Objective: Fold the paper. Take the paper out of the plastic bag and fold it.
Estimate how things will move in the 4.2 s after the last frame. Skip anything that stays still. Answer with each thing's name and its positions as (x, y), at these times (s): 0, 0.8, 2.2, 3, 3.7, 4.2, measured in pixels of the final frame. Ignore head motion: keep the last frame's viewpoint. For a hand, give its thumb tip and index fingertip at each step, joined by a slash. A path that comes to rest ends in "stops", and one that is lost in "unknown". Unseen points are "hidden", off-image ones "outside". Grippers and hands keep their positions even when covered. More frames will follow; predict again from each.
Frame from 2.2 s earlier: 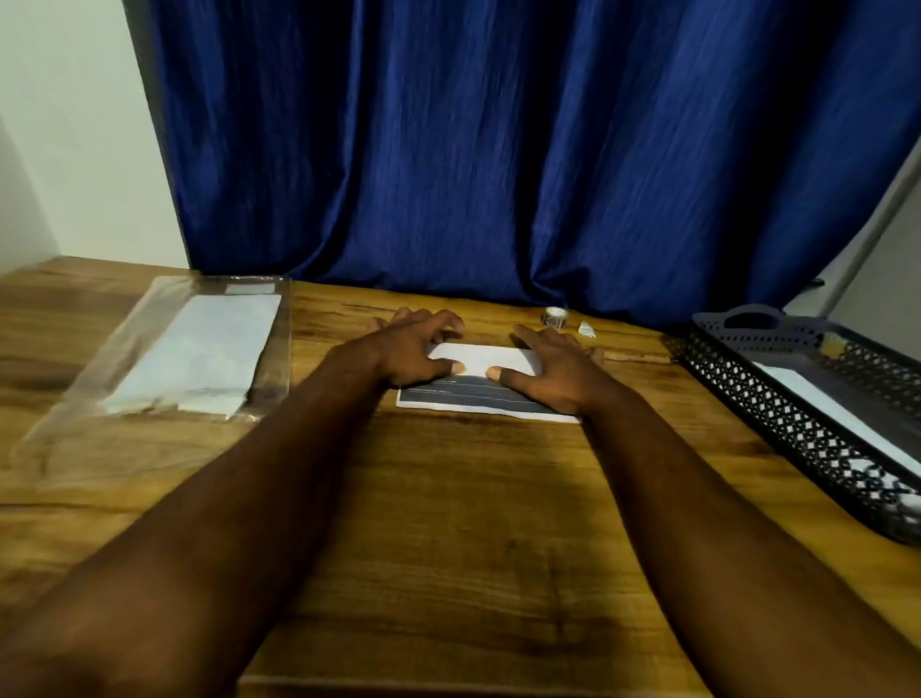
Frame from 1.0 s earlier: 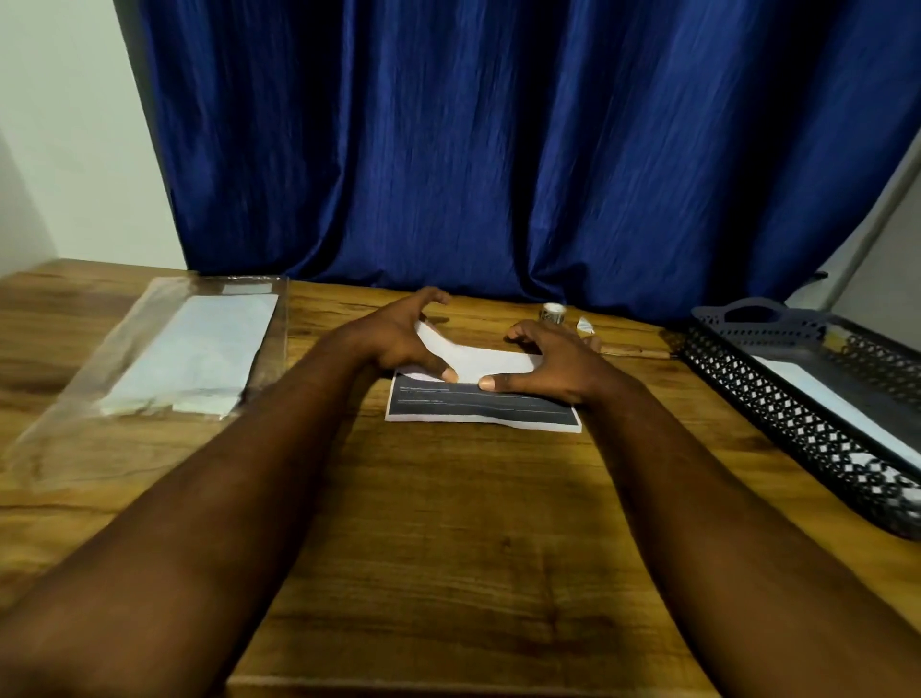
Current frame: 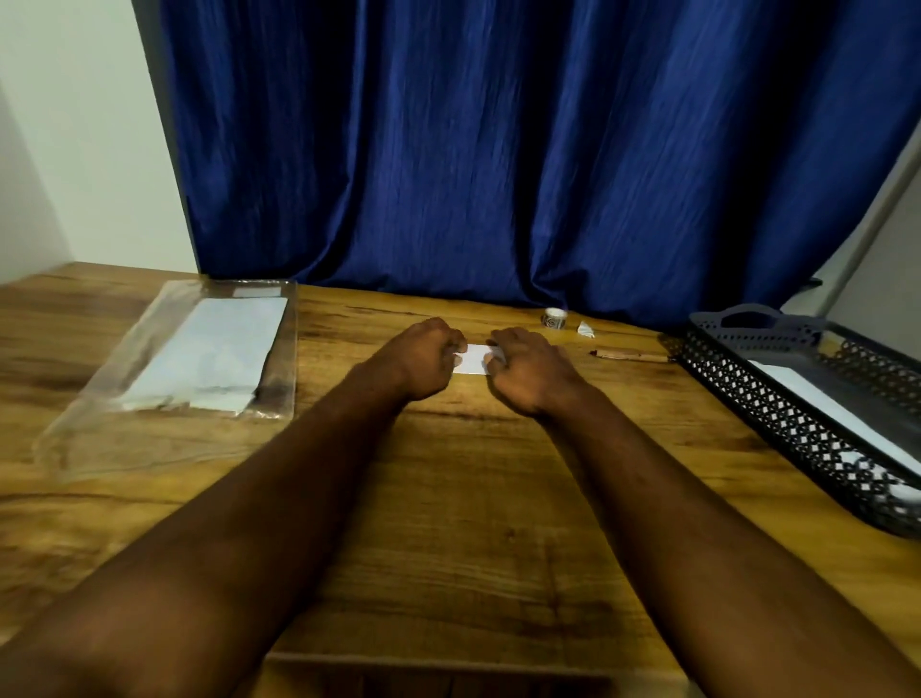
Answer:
white envelope: (212, 354) (212, 354) (212, 354) (166, 386) (197, 372) (171, 365)
clear plastic bag: (184, 373) (184, 373) (175, 369) (149, 368) (184, 334) (209, 416)
left hand: (457, 358)/(464, 352) (464, 352)/(421, 324) (165, 376)/(187, 364) (162, 370)/(182, 354) (165, 384)/(170, 360) (176, 402)/(156, 360)
right hand: (488, 354)/(492, 335) (515, 347)/(532, 342) (208, 427)/(188, 397) (181, 419)/(173, 415) (247, 355)/(235, 362) (210, 309)/(201, 315)

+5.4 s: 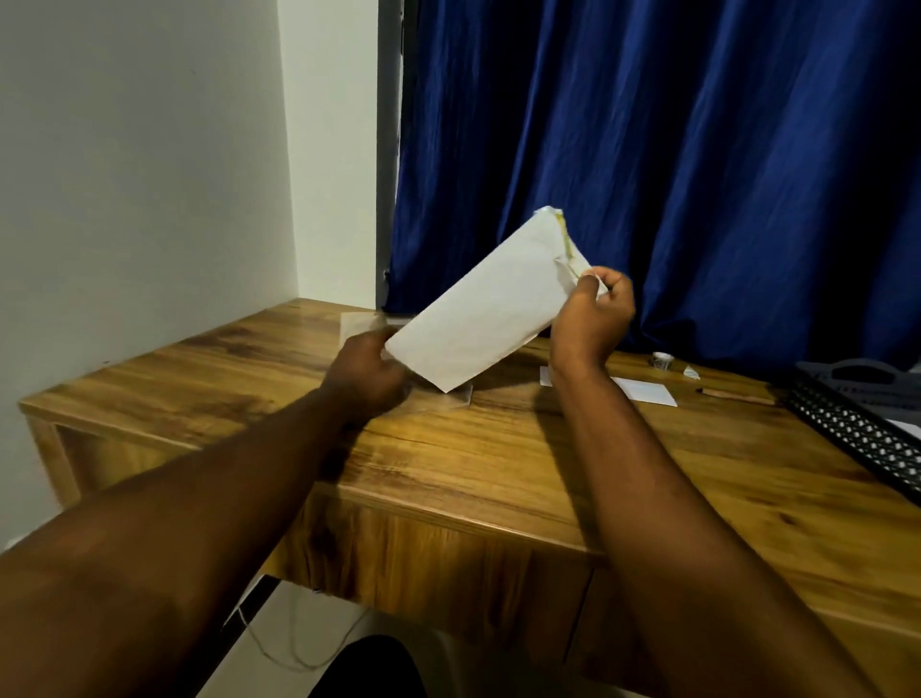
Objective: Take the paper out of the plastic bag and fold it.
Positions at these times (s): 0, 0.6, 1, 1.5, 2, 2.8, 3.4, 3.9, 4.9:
printed paper sheet: (627, 389) (627, 389) (627, 389) (627, 389) (627, 389) hidden hidden (649, 401) (660, 383)
white envelope: (489, 305) (540, 320) (566, 358) (575, 339) (537, 367) (525, 369) (520, 371) (516, 373) (508, 379)
clear plastic bag: (403, 368) (424, 345) (416, 352) (405, 350) stops
left hand: (409, 369)/(414, 348) (464, 284)/(483, 309) (461, 334)/(461, 367) (555, 325)/(528, 311) (613, 394)/(604, 328) (600, 398)/(591, 332) (590, 396)/(584, 341) (586, 396)/(582, 341) (587, 400)/(575, 352)
right hand: (594, 279)/(590, 273) (631, 354)/(624, 340) (650, 361)/(642, 350) (642, 342)/(637, 333) (621, 358)/(632, 353) (621, 369)/(627, 342) (599, 388)/(606, 361) (601, 388)/(619, 388) (640, 386)/(642, 376)

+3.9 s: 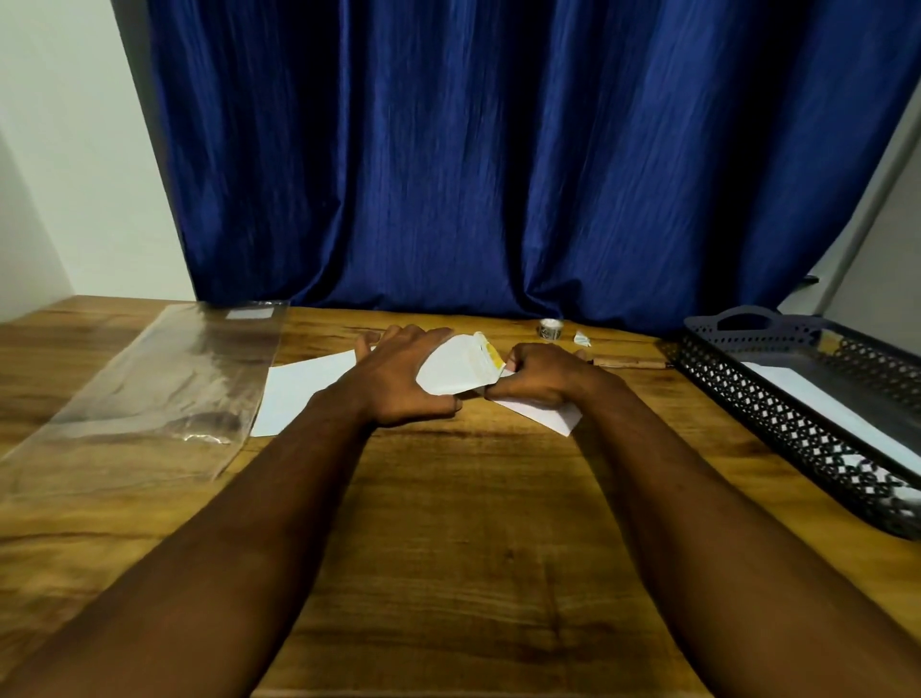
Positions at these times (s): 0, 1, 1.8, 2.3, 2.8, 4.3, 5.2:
printed paper sheet: (530, 407) (538, 379) (543, 398) (550, 409) (545, 399) (543, 389) (532, 407)
white envelope: (371, 380) (365, 388) (361, 396) stops
left hand: (460, 401)/(452, 326) (462, 403)/(448, 339) (464, 388)/(461, 355) (475, 389)/(473, 386) (476, 366)/(479, 372) (464, 357)/(466, 366) (476, 367)/(484, 369)
right hand: (476, 388)/(503, 375) (525, 372)/(527, 358) (518, 391)/(512, 385) (515, 392)/(509, 387) (526, 374)/(524, 374) (521, 371)/(529, 363) (525, 378)/(516, 357)

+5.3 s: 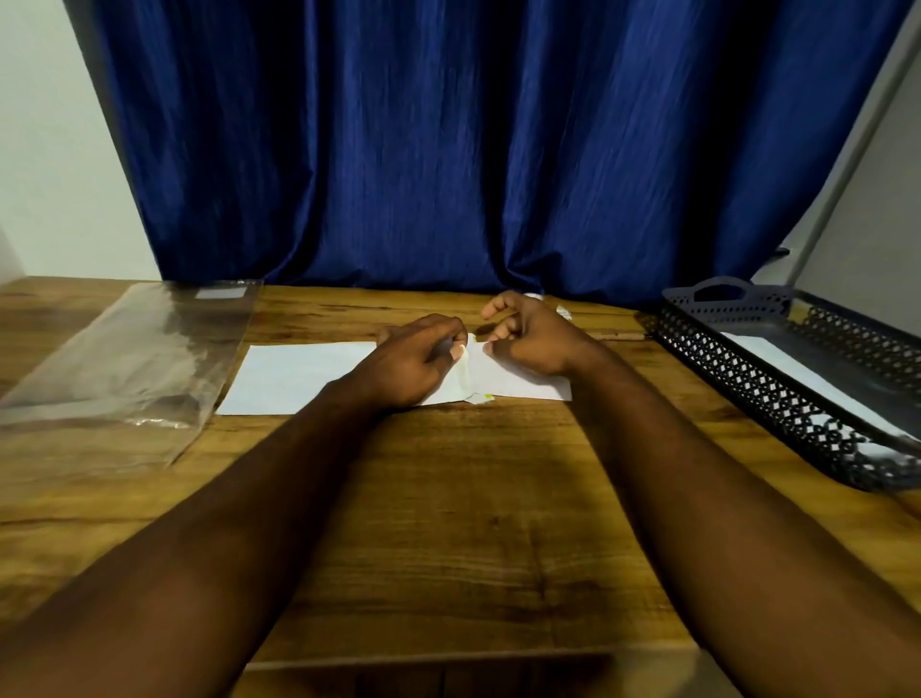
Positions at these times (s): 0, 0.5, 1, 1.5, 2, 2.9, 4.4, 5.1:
printed paper sheet: (507, 380) (503, 380) (508, 370) (513, 374) (496, 349) hidden hidden hidden
white envelope: (345, 374) (343, 375) (351, 368) (362, 381) (360, 368) (359, 365) (363, 385) (363, 386)
left hand: (460, 342)/(470, 341) (458, 338)/(467, 336) (464, 335)/(474, 332) (418, 320)/(423, 334) (422, 302)/(427, 313) (425, 301)/(426, 307) (461, 360)/(475, 349) (478, 359)/(460, 338)
right hand: (489, 349)/(484, 321) (497, 363)/(493, 352) (479, 341)/(482, 320) (483, 342)/(486, 324) (490, 323)/(504, 302) (466, 348)/(476, 326) (476, 369)/(477, 334) (486, 410)/(483, 363)

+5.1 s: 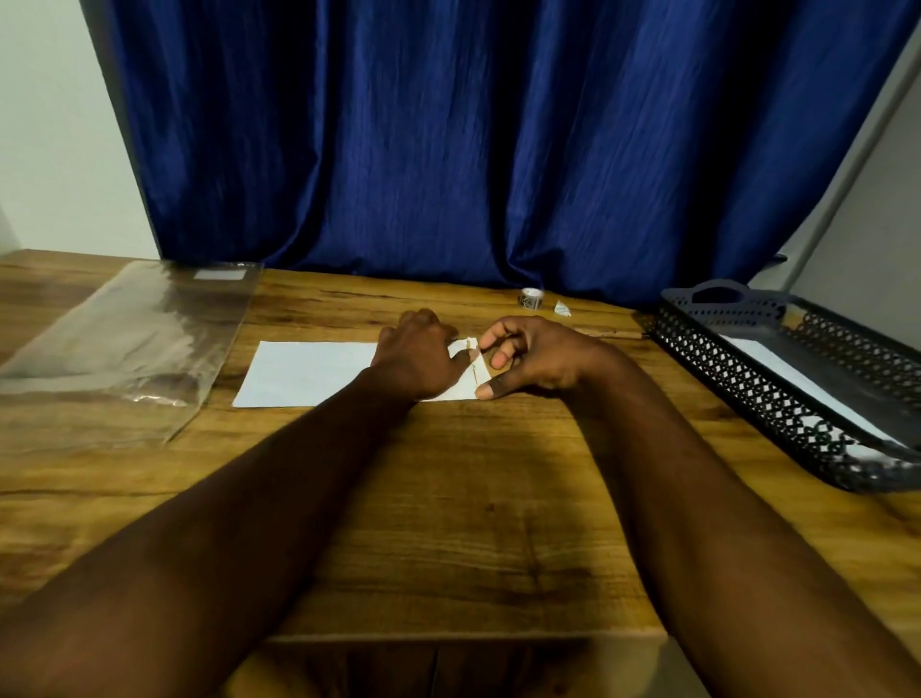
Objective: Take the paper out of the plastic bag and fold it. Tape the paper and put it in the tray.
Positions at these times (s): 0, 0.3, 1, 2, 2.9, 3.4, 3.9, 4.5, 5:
white envelope: (363, 373) (361, 371) (377, 294) (406, 369) stops
small tape roll: (531, 298) (531, 298) (531, 298) (531, 298) (523, 290) (497, 290) (517, 301) stops
small piece of tape: (561, 308) (561, 308) (561, 308) (561, 308) hidden hidden hidden (562, 303) (526, 297)
left hand: (478, 350)/(460, 329) (480, 347)/(458, 336) (503, 269)/(503, 243) (502, 366)/(488, 344) (494, 329)/(470, 331) (478, 315)/(461, 290) (501, 336)/(480, 328) stops
right hand: (485, 400)/(483, 355) (482, 396)/(487, 335) (496, 308)/(498, 311) (518, 356)/(501, 347) (518, 298)/(532, 298) (493, 305)/(500, 302) (555, 286)/(552, 274) (557, 308)/(562, 311) (526, 310)/(523, 303)

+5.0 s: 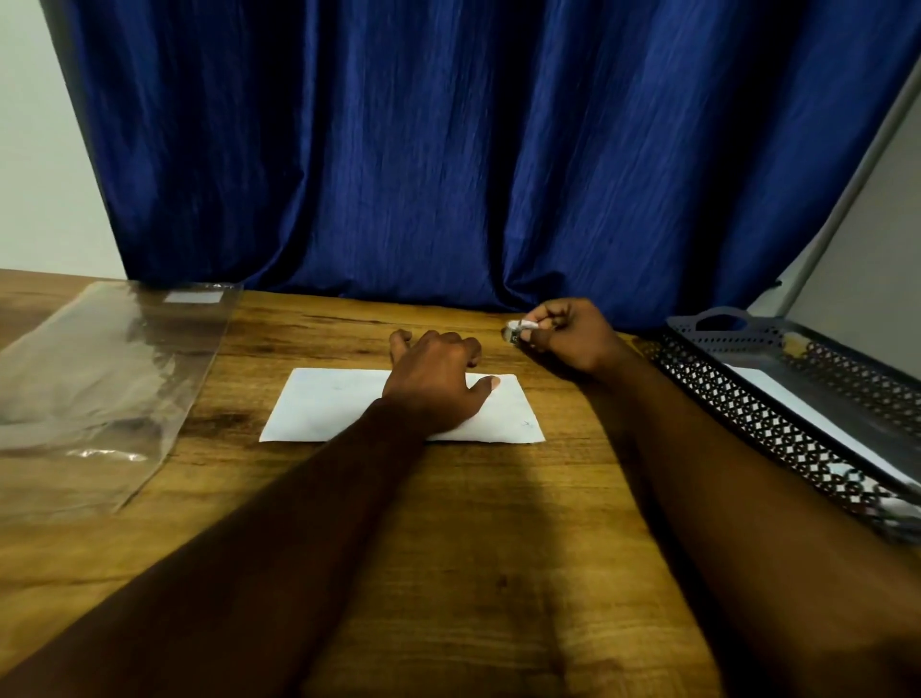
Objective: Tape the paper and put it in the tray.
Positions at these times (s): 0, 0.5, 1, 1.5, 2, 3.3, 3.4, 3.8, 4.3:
small piece of tape: (527, 325) (490, 347) (490, 353) (483, 349) (487, 355) (504, 390) stops
left hand: (497, 372)/(479, 361) (475, 349)/(482, 319) (476, 351)/(485, 344) (472, 346)/(478, 351) (481, 350)/(487, 353) (522, 422)/(494, 382) (522, 422)/(495, 383) (524, 424)/(495, 387) (525, 424)/(501, 374)
right hand: (526, 338)/(523, 331) (483, 361)/(479, 360) (487, 363)/(479, 367) (489, 353)/(494, 332) (499, 347)/(490, 349) (511, 390)/(510, 389) (509, 389)/(510, 387) (504, 397)/(506, 392) (502, 401)/(505, 362)

